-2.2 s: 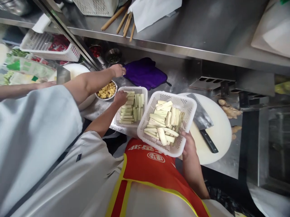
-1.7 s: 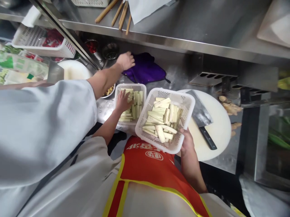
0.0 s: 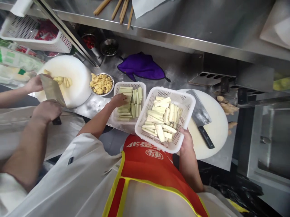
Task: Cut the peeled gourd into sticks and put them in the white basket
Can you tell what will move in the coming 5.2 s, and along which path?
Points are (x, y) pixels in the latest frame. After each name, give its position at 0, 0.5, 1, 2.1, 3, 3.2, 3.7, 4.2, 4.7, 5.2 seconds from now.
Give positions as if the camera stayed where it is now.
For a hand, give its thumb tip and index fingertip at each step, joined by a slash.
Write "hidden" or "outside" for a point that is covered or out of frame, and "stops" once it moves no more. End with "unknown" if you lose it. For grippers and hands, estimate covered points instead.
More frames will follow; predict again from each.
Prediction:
large white perforated basket: (165, 119) (165, 119) (169, 121) (169, 122) (165, 116) (160, 108) (147, 119) (130, 99) (129, 97) (134, 98)
pile of peeled gourd sticks: (162, 119) (161, 119) (165, 121) (165, 121) (164, 115) (157, 108) (151, 120) (131, 105) (124, 103) (129, 102)
left hand: (126, 102)/(126, 100) (130, 97)/(129, 89) (142, 99)/(143, 93) (139, 96)/(139, 93) (141, 105)/(143, 106) (138, 104)/(142, 101) unknown
right hand: (178, 129)/(179, 120) (178, 129)/(178, 120) (183, 132)/(180, 123) (183, 133)/(181, 124) (179, 125)/(182, 113) (174, 118)/(175, 106) (162, 106)/(156, 104) (130, 90)/(139, 91) (127, 93)/(132, 94) (132, 96)/(137, 99)

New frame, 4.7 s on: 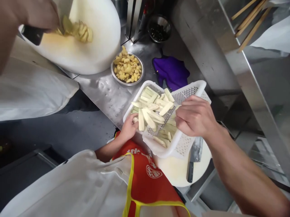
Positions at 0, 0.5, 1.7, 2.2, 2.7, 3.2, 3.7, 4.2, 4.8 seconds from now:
large white perforated basket: (176, 122) (185, 130) (184, 124) (208, 136) (217, 159) (204, 162) (200, 175) (199, 181) (210, 177)
pile of peeled gourd sticks: (156, 118) (163, 120) (161, 115) (183, 137) (177, 147) (167, 111) (149, 109) stops
thick peeled gourd piece: hidden hidden hidden hidden hidden hidden hidden (167, 85) (154, 78)
left hand: (138, 123)/(139, 115) (135, 126)/(143, 121) (150, 125)/(152, 120) (163, 113)/(165, 109) (173, 150)/(191, 143) (169, 114)/(170, 107) (157, 94)/(161, 89) (164, 81)/(163, 78) (150, 81)/(152, 78)
right hand: (176, 116)/(183, 123) (182, 126)/(189, 134) (179, 120)/(184, 126) (225, 146)/(230, 158) (244, 178)/(241, 183) (229, 173)/(232, 181) (231, 188)/(231, 196) (225, 190)/(226, 200) (238, 194)/(233, 198)

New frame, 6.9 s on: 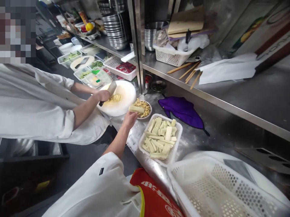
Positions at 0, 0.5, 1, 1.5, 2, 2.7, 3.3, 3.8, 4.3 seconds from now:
large white perforated basket: hidden hidden (228, 156) (210, 128) (213, 130) stops
black-handled cleaver: (240, 170) (240, 170) (240, 170) (240, 170) (240, 170) (258, 204) (237, 215) outside (240, 215)
thick peeled gourd piece: (137, 109) (139, 117) (140, 117) (144, 124) (165, 137) (190, 179) (191, 181) (193, 184) (192, 183)
left hand: (139, 112)/(136, 109) (142, 119)/(137, 116) (142, 120)/(138, 118) (145, 123)/(143, 124) (166, 137)/(164, 135) (188, 178)/(185, 175) (192, 187)/(190, 180) (192, 187)/(190, 180) (184, 178)/(189, 177)

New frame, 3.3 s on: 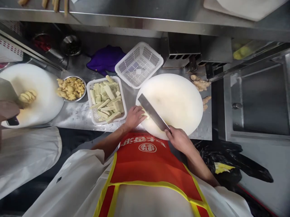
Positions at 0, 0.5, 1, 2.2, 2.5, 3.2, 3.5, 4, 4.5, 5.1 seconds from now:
black-handled cleaver: (155, 113) (156, 118) (158, 112) (154, 110) (154, 110) (165, 111) (161, 112) (161, 111) (164, 110) (157, 114)
thick peeled gourd piece: (145, 114) (146, 115) (146, 114) (149, 112) (149, 112) (146, 110) (102, 94) hidden hidden hidden
thick peeled gourd piece: hidden hidden hidden hidden hidden hidden hidden hidden (92, 77) (150, 116)
left hand: (146, 116)/(145, 114) (146, 117)/(144, 114) (140, 116)/(143, 113) (147, 114)/(148, 113) (147, 114)/(148, 112) (144, 114)/(144, 111) (104, 94)/(101, 93) (99, 89)/(96, 85) (94, 82)/(90, 77) (149, 116)/(149, 112)
right hand: (166, 130)/(166, 133) (167, 134)/(167, 136) (167, 129)/(167, 132) (165, 128)/(164, 129) (165, 127)/(165, 129) (171, 128)/(172, 131) (168, 128)/(169, 132) (167, 127)/(169, 130) (167, 126)/(168, 129) (165, 131)/(163, 130)

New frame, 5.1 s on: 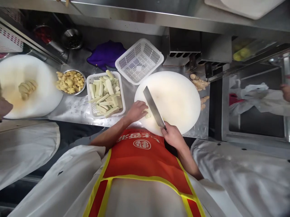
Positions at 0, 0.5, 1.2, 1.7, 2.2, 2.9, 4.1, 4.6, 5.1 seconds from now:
black-handled cleaver: (155, 108) (154, 114) (163, 107) (157, 100) (145, 118) (172, 101) (174, 103) stops
thick peeled gourd piece: (148, 113) (147, 114) (139, 99) (110, 99) hidden hidden hidden hidden hidden
left hand: (146, 112)/(148, 108) (148, 116)/(148, 113) (135, 102)/(135, 99) (114, 98)/(112, 95) (154, 109)/(152, 106) (156, 106)/(157, 108) (167, 125)/(165, 122) (109, 96)/(104, 90) (96, 98)/(88, 91)
right hand: (162, 127)/(160, 127) (162, 134)/(160, 133) (164, 126)/(164, 128) (156, 127)/(156, 114) (154, 142)/(145, 129) (176, 115)/(177, 109) unknown

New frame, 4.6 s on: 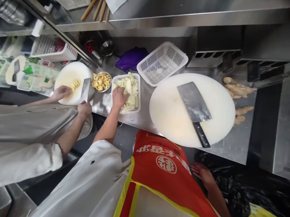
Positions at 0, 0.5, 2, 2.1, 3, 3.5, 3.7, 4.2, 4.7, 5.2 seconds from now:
left hand: (128, 94)/(124, 88) (117, 95)/(112, 89) (113, 89)/(114, 91) (113, 90)/(114, 91) (123, 86)/(126, 84) (124, 83)/(124, 86) (117, 84)/(118, 86) (116, 89)/(116, 88) (126, 88)/(123, 83) (122, 89)/(122, 85)
right hand: (195, 161)/(191, 165) (161, 141)/(157, 144) (122, 90)/(121, 87) (123, 88)/(124, 86) (132, 95)/(130, 90) (129, 91)/(131, 91) (127, 88)/(131, 83) (136, 93)/(139, 88) (138, 86)/(135, 83) (131, 68)/(131, 67)

